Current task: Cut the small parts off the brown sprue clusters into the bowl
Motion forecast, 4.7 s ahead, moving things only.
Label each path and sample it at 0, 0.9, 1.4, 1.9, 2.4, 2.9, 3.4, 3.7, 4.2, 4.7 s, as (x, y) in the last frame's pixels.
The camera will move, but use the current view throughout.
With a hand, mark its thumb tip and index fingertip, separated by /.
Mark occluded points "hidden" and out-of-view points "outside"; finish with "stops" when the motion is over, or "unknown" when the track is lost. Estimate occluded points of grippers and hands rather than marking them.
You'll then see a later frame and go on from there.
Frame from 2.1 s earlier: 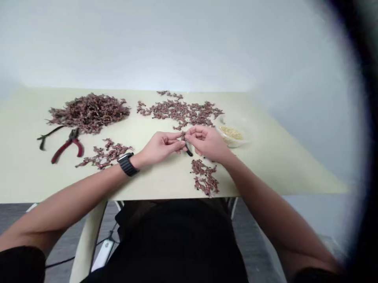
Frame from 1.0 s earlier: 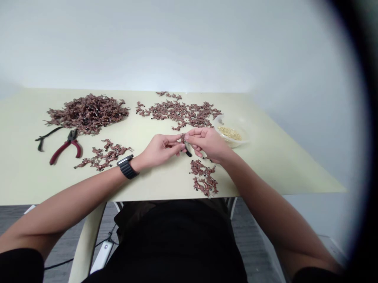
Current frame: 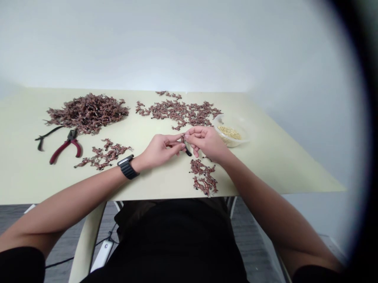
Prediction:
black-handled cutting pliers: (187, 149) (192, 131) (184, 135) (183, 136) (185, 136) (190, 135) (187, 142) (188, 143) (188, 142) (186, 138)
small brown sprue cluster: (183, 138) (171, 129) (177, 135) (177, 136) (177, 134) (171, 135) (171, 141) (171, 140) (171, 140) (171, 130)
left hand: (186, 146)/(191, 139) (174, 128)/(172, 131) (181, 139)/(176, 146) (182, 141)/(176, 147) (181, 135)/(180, 143) (171, 137)/(177, 142) (170, 142)/(174, 147) (170, 142)/(174, 148) (172, 141)/(177, 145) (172, 135)/(175, 134)
right hand: (184, 137)/(185, 140) (193, 133)/(198, 139) (197, 122)/(195, 133) (180, 149)/(184, 128) (182, 137)/(185, 136) (187, 140)/(192, 139) (185, 148)/(189, 146) (186, 148)/(191, 148) (185, 147)/(192, 147) (181, 138)/(191, 147)

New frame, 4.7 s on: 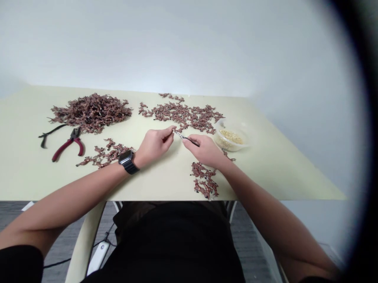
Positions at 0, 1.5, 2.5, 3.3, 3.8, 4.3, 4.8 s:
black-handled cutting pliers: (188, 140) (190, 141) (192, 138) stops
left hand: (174, 136)/(177, 136) (174, 140)/(179, 144) (177, 136)/(182, 139) (179, 136)/(184, 132) (179, 137)/(185, 133) (176, 132)/(181, 121) (180, 136)/(181, 140)
right hand: (183, 140)/(193, 149) (189, 147)/(193, 145) (188, 142)/(194, 144) (190, 142)/(195, 141) (190, 142)/(195, 142) (192, 136)/(196, 144) (191, 141)/(196, 142)

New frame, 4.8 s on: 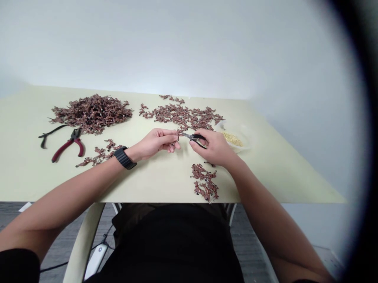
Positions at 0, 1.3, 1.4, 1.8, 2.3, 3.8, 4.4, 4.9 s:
left hand: (180, 138)/(181, 141) (180, 137)/(183, 140) (180, 138)/(182, 142) (179, 136)/(181, 141) (178, 137)/(180, 141) (178, 135)/(178, 140) (180, 134)/(185, 128) (180, 137)/(180, 122)
right hand: (192, 143)/(196, 143) (190, 142)/(196, 142) (191, 143)/(196, 143) (191, 144)/(198, 144) (191, 144)/(197, 144) (189, 142)/(194, 141) (187, 140)/(190, 144) (184, 139)/(188, 145)

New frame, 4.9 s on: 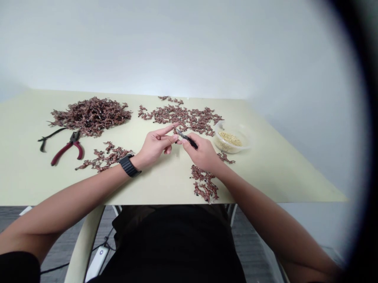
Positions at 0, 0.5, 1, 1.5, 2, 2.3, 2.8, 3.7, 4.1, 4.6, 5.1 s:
black-handled cutting pliers: (188, 139) (187, 143) (191, 137) (191, 138) (191, 144) (194, 137) (191, 138) (193, 137) (191, 139) (187, 144) (195, 136)
left hand: (179, 138)/(179, 123) (172, 136)/(178, 125) (178, 135)/(183, 130) (178, 136)/(183, 131) (170, 140)/(181, 133) (177, 134)/(182, 129) (178, 136)/(184, 131) (178, 136)/(182, 136) (177, 137)/(182, 138) (173, 138)/(179, 126) (179, 136)/(181, 126)

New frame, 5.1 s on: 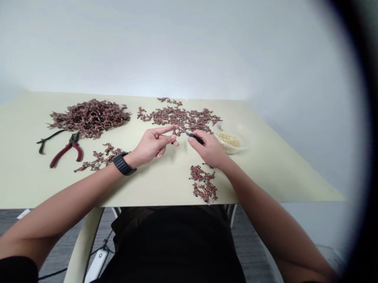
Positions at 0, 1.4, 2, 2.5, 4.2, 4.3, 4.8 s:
black-handled cutting pliers: (194, 137) (191, 138) (189, 140) (197, 135) (184, 127) stops
small brown sprue cluster: hidden hidden hidden hidden (167, 132) (169, 133) (174, 136)
left hand: (178, 137)/(180, 127) (178, 138)/(180, 129) (178, 141)/(179, 128) (169, 137)/(174, 126) (171, 137)/(167, 134) (170, 138)/(169, 135) (172, 141)/(172, 138)
right hand: (188, 138)/(192, 143) (187, 143)/(189, 142) (186, 144)/(191, 146) (191, 140)/(194, 142) (174, 131)/(180, 131) (174, 130)/(179, 132) (174, 134)/(178, 133)

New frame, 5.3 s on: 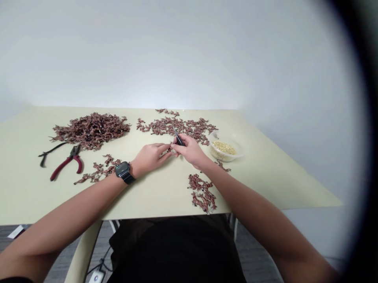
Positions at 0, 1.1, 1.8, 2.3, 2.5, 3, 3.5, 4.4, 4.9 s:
black-handled cutting pliers: (178, 139) (176, 143) (176, 144) (176, 143) (176, 144) (174, 146) (175, 142) (173, 145) (179, 141)
small brown sprue cluster: (171, 148) (166, 142) (162, 143) (163, 142) (166, 143) (162, 136) (165, 141) (164, 133) (167, 142)
left hand: (173, 154)/(172, 150) (167, 142)/(170, 144) (162, 138)/(164, 146) (162, 137)/(168, 144) (163, 139)/(168, 143) (165, 141)/(167, 137) (165, 138)/(170, 141) (167, 143)/(170, 136) (166, 137)/(172, 143)
right hand: (172, 146)/(175, 144) (172, 147)/(177, 147) (175, 148)/(175, 140) (179, 147)/(175, 141) (178, 148)/(175, 144) (171, 152)/(175, 153) (175, 149)/(177, 146) (170, 152)/(173, 154) (180, 148)/(181, 146)

